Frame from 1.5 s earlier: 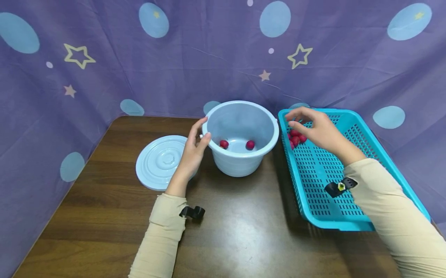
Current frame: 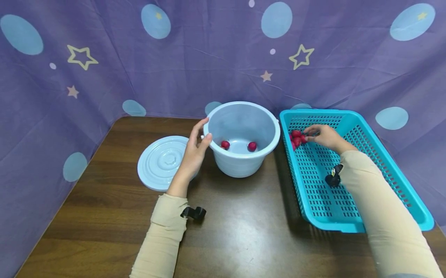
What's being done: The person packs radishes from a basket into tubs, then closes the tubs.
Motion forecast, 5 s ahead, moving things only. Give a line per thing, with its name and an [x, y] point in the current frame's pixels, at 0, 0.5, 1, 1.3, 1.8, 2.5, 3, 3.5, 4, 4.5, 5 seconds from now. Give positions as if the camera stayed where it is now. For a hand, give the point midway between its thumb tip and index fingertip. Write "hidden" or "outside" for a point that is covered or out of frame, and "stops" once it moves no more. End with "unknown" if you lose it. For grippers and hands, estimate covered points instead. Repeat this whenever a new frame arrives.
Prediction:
red radish: [304, 139] [304, 138] [305, 137] [309, 134] [312, 129] [304, 123] [293, 124] [273, 126] [253, 138] [249, 145] hidden
right hand: [299, 135] [297, 138] [298, 137] [303, 132] [305, 126] [299, 122] [287, 122] [269, 125] [249, 139] [244, 147] [249, 140]

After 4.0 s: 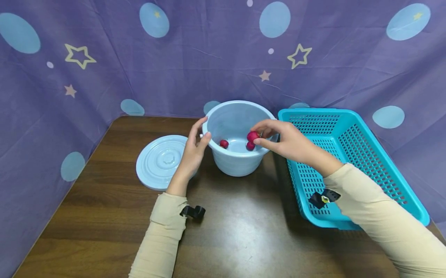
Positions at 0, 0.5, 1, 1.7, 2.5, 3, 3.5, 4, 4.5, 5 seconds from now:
right hand: [248, 138] [243, 146] [248, 139] [280, 122] [292, 126] [291, 128] [288, 130] [288, 131] [290, 129] [291, 128]

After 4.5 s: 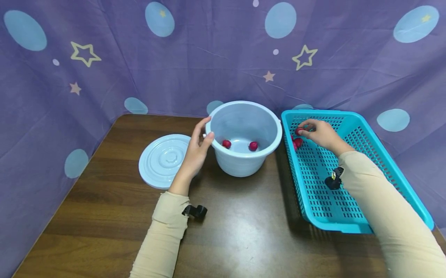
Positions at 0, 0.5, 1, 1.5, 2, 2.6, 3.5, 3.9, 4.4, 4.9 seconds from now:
red radish: [299, 131] [301, 130] [300, 127] [288, 124] [271, 132] [265, 140] hidden hidden hidden hidden
right hand: [293, 130] [295, 130] [293, 126] [281, 124] [265, 133] [260, 142] [284, 125] [288, 129] [292, 133] [292, 138]

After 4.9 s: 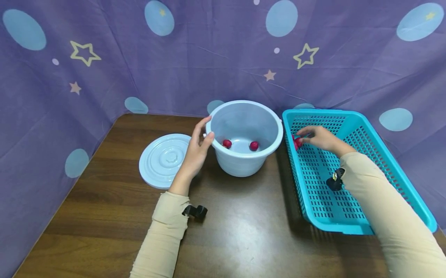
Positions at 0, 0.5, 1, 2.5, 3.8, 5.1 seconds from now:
red radish: [299, 142] [299, 141] [301, 141] [311, 127] [284, 125] [261, 138]
right hand: [293, 137] [292, 140] [293, 139] [303, 125] [279, 124] [255, 141]

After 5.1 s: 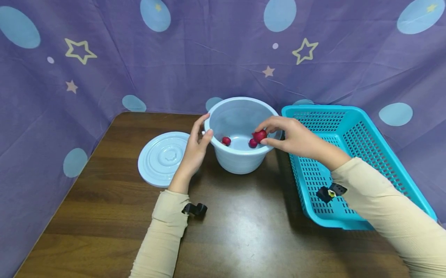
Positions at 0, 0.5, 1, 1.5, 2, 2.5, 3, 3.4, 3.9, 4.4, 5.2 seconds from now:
red radish: [296, 143] [296, 143] [296, 143] [296, 143] [296, 143] [296, 143] [296, 141] [297, 139] [303, 132] [307, 128] [294, 126]
right hand: [254, 139] [259, 132] [279, 122] [293, 123] [295, 135] [289, 142] [286, 141] [289, 140] [295, 133] [299, 128] [289, 123]

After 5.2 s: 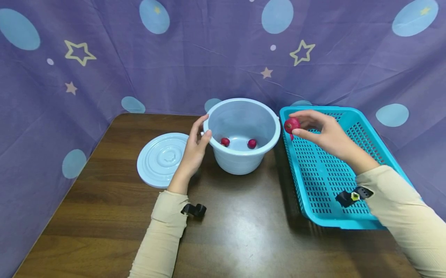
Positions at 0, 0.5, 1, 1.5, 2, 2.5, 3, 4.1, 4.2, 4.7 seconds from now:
red radish: [291, 126] [277, 125] [268, 132] [260, 139] [250, 148] hidden hidden hidden hidden hidden
right hand: [287, 123] [272, 123] [262, 133] [261, 134] [269, 125] [284, 119] [289, 125] [284, 135] stops

